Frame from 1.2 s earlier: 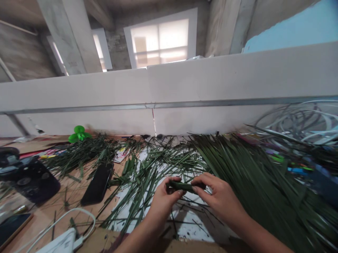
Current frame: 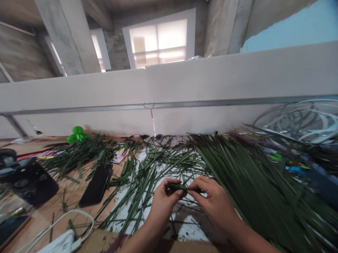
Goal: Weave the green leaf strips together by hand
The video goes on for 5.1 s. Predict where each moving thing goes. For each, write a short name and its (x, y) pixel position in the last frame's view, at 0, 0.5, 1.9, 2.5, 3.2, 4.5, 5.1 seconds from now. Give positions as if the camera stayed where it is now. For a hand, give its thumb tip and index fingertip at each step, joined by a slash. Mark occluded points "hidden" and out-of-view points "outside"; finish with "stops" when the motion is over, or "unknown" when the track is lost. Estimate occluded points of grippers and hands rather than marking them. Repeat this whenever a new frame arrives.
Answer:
woven green leaf piece: (178, 187) (180, 186) (181, 181) (184, 184) (191, 172) (203, 164) (202, 164)
left hand: (187, 191)/(179, 183) (185, 190)/(178, 181) (175, 180)/(171, 174) (174, 179)/(172, 174) (162, 172)/(172, 180) (200, 159)/(195, 162) (206, 173)/(200, 174)
right hand: (190, 189)/(189, 194) (191, 187)/(190, 191) (196, 180)/(192, 181) (191, 190)/(192, 196) (195, 178)/(197, 184) (209, 172)/(206, 175) (205, 171)/(201, 172)

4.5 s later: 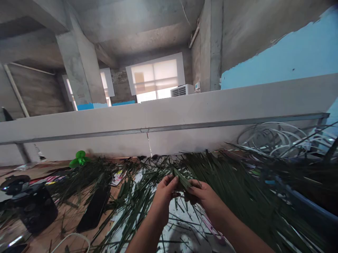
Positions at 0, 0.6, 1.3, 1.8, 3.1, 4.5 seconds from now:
left hand: (180, 177)/(179, 180) (185, 188)/(183, 190) (179, 186)/(178, 187) (171, 188)/(174, 187) (175, 176)/(176, 182) (181, 180)/(182, 184)

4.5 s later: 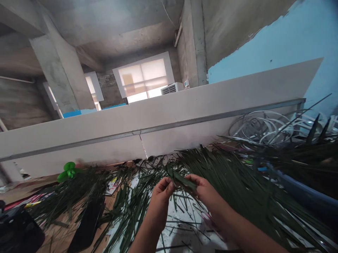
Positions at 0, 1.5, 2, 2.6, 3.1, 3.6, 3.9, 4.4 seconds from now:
left hand: (176, 182)/(178, 186) (186, 188)/(185, 193) (186, 188)/(188, 195) (184, 186)/(183, 183) (185, 187)/(182, 188) (181, 185)/(177, 186) (176, 182)/(176, 182) (175, 181)/(173, 181)
right hand: (181, 184)/(183, 185) (187, 183)/(187, 187) (187, 181)/(188, 185) (186, 184)/(187, 187) (185, 189)/(186, 193) (181, 189)/(181, 186) (184, 185)/(182, 183) (183, 186)/(180, 184)

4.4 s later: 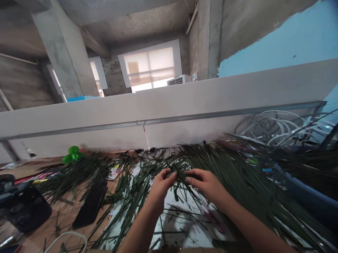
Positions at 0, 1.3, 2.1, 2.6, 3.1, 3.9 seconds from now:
woven green leaf piece: (181, 176) (178, 176) (180, 178) (180, 177) (177, 175) (174, 172)
left hand: (179, 173)/(176, 172) (175, 171)/(171, 170) (178, 173)/(172, 172) (178, 173)/(172, 172) (173, 170)/(169, 167) (165, 167)/(161, 167)
right hand: (186, 178)/(183, 176) (185, 179)/(184, 180) (187, 180)/(187, 186) (185, 180)/(185, 186) (186, 177)/(185, 181) (190, 171)/(188, 174)

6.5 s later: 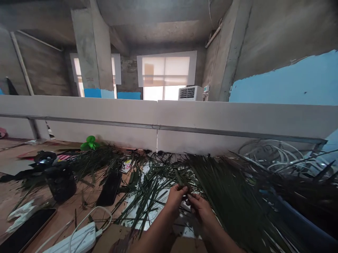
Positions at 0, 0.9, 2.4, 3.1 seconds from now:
woven green leaf piece: (181, 183) (189, 186) (189, 183) (191, 181)
right hand: (187, 194)/(187, 196) (189, 199)/(190, 203) (188, 201)/(188, 202) (201, 188)/(198, 193)

